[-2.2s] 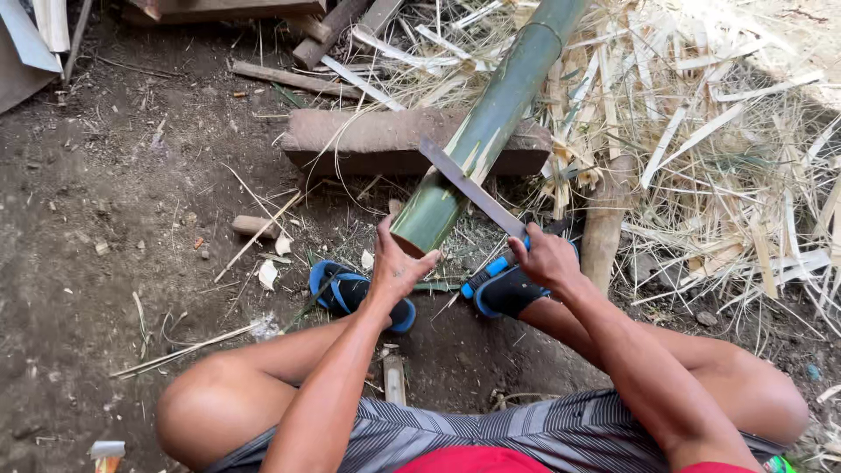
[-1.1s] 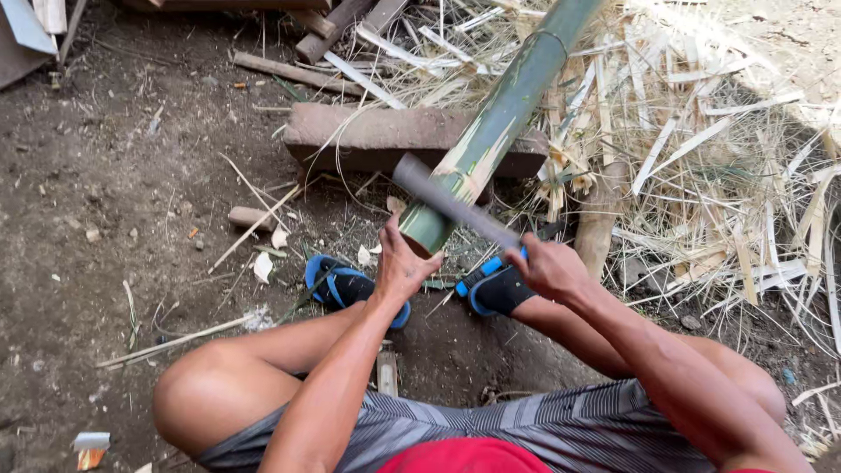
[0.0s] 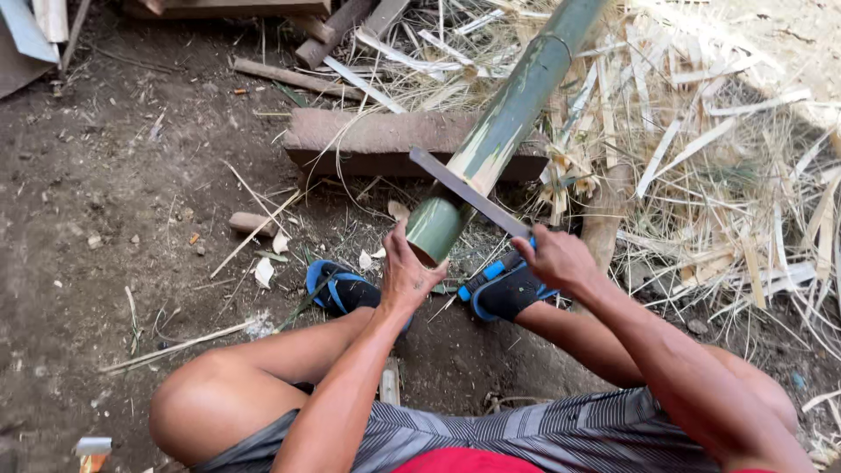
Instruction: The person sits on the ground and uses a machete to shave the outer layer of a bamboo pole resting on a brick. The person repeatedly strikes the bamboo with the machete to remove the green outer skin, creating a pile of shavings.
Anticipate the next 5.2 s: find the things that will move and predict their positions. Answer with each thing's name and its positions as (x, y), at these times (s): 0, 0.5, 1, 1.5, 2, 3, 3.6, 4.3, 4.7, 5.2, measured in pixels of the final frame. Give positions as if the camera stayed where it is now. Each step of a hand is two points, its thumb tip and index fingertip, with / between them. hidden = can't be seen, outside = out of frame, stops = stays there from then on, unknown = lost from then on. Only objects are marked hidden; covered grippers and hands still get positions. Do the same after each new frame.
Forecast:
green bamboo pole: (502, 127) (499, 132) (508, 126) (512, 123) (470, 113) (436, 111) (441, 136) (375, 179) (352, 177) (348, 187)
machete with blue handle: (480, 202) (535, 170) (480, 211) (581, 137) (480, 162) (455, 155) (429, 191) (405, 190) (361, 195) (368, 166)
left hand: (445, 263)/(400, 215) (449, 266)/(402, 217) (448, 265)/(404, 217) (453, 267)/(404, 214) (432, 220)/(390, 163) (425, 184)/(385, 126) (373, 247)/(351, 208) (320, 297)/(275, 249) (311, 283)/(259, 237) (321, 268)/(269, 235)
right hand: (512, 238)/(534, 241) (550, 203)/(569, 215) (522, 231)/(548, 235) (580, 173)/(595, 204) (494, 213)/(515, 219) (465, 209)/(488, 213) (465, 248)/(480, 234) (437, 239)/(459, 231) (413, 231)/(436, 220) (401, 208)/(428, 204)

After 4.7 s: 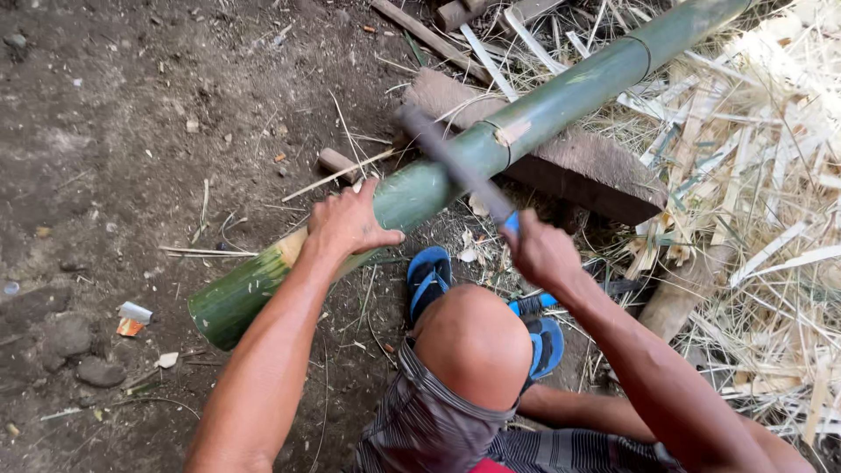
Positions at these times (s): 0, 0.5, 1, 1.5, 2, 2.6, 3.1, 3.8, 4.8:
green bamboo pole: (470, 158) (460, 166) (460, 157) (461, 160) (458, 159) (462, 169) (459, 166) (456, 165) (449, 179)
machete with blue handle: (468, 177) (485, 152) (459, 183) (455, 190) (519, 170) (643, 137) (484, 191) (569, 164) (506, 177)
left hand: (400, 243)/(366, 186) (411, 233)/(371, 187) (417, 229)/(378, 182) (416, 227)/(378, 182) (417, 230)/(377, 182) (432, 229)/(400, 167) (417, 222)/(399, 176) (417, 228)/(390, 174) (410, 240)/(383, 195)
right hand: (507, 227)/(531, 224) (503, 202)/(528, 207) (501, 224)/(526, 215) (502, 227)/(526, 227) (543, 208)/(562, 204) (595, 164)/(607, 188) (512, 233)/(528, 236) (557, 219)/(576, 227) (521, 221)/(540, 231)

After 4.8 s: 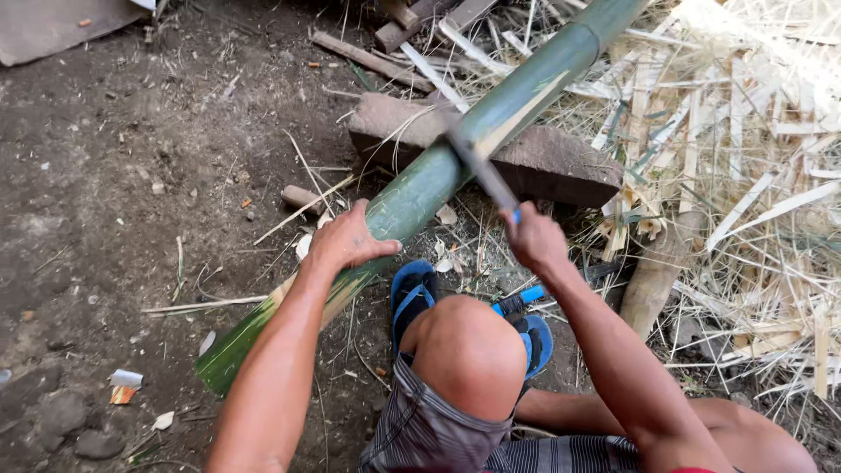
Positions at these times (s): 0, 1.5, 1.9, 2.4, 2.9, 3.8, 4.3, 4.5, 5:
green bamboo pole: (426, 183) (433, 180) (434, 178) (422, 164) (430, 170) stops
machete with blue handle: (484, 172) (490, 177) (456, 210) (514, 154) (433, 186) (460, 168) (539, 134) (457, 202) (562, 152)
left hand: (395, 251)/(362, 207) (408, 252)/(366, 195) (412, 256)/(367, 198) (392, 237)/(355, 184) (403, 238)/(363, 206) (408, 233)/(367, 196) stops
right hand: (504, 214)/(525, 222) (520, 220)/(540, 224) (513, 223)/(535, 220) (521, 207)/(545, 214) (481, 229)/(501, 222) (499, 207)/(524, 208) (532, 194)/(547, 209) (505, 221)/(525, 221) (551, 194)/(562, 212)

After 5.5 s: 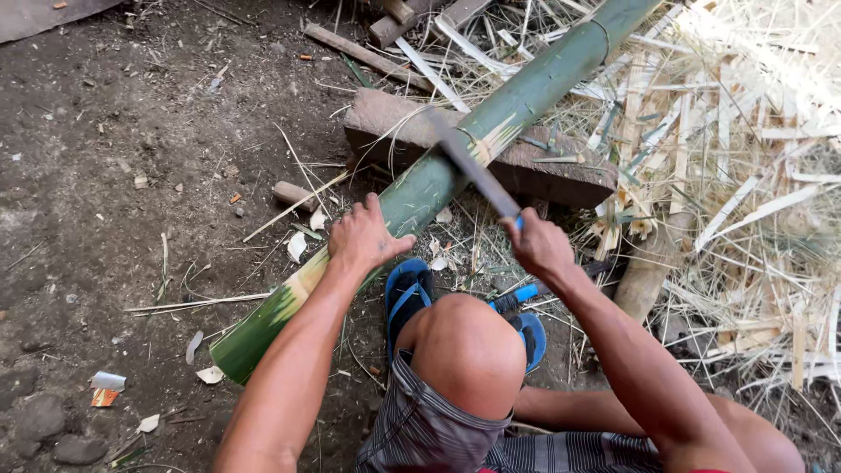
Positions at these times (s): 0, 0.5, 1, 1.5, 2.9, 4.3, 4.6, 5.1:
machete with blue handle: (478, 175) (448, 215) (566, 150) (460, 211) (500, 166) (497, 187) (499, 182) (539, 175)
left hand: (411, 243)/(365, 197) (416, 250)/(369, 199) (418, 254)/(372, 200) (418, 248)/(374, 196) (400, 259)/(371, 199) stops
right hand: (504, 224)/(526, 227) (504, 238)/(526, 236) (554, 187)/(567, 209) (511, 237)/(536, 233) (514, 227)/(537, 233) (511, 238)/(531, 239) (509, 236)/(529, 233) (539, 223)/(552, 232)

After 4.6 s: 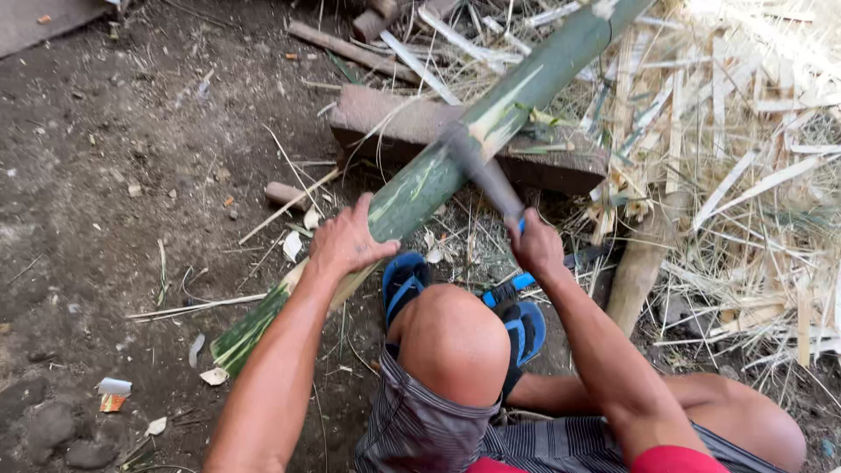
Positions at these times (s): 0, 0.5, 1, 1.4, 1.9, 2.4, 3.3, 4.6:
machete with blue handle: (489, 179) (529, 170) (478, 181) (493, 162) (521, 168) (486, 157) (478, 189) (463, 192)
right hand: (502, 232)/(522, 228) (531, 217)/(545, 226) (509, 221)/(536, 225) (535, 199)/(557, 206) (536, 228)/(558, 230) (502, 214)/(524, 222) (508, 232)/(526, 226) (497, 239)/(516, 232)

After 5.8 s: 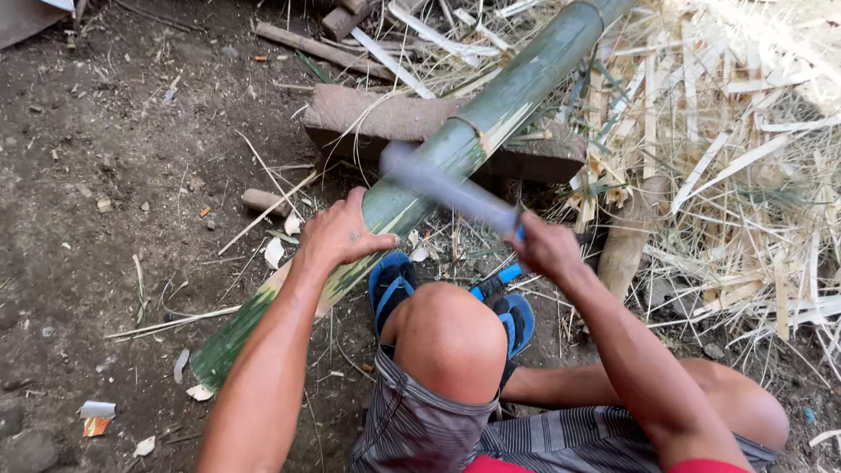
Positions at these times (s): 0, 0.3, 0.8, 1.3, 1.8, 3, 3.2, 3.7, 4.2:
machete with blue handle: (457, 194) (497, 158) (496, 170) (494, 161) (433, 185) (464, 174) (471, 149) (467, 177) (434, 195)
left hand: (394, 248)/(358, 191) (398, 250)/(358, 191) (401, 246)/(359, 186) (387, 238)/(342, 183) (384, 229)/(339, 174) (381, 232)/(349, 198) (381, 230)/(350, 198) (388, 232)/(355, 200) (404, 246)/(355, 197)
right hand: (509, 235)/(529, 228) (523, 209)/(540, 212) (523, 206)/(542, 207) (508, 219)/(532, 220) (481, 225)/(498, 219) (502, 224)/(519, 222) (494, 208)/(515, 212) (507, 220)/(523, 218) (488, 242)/(507, 237)

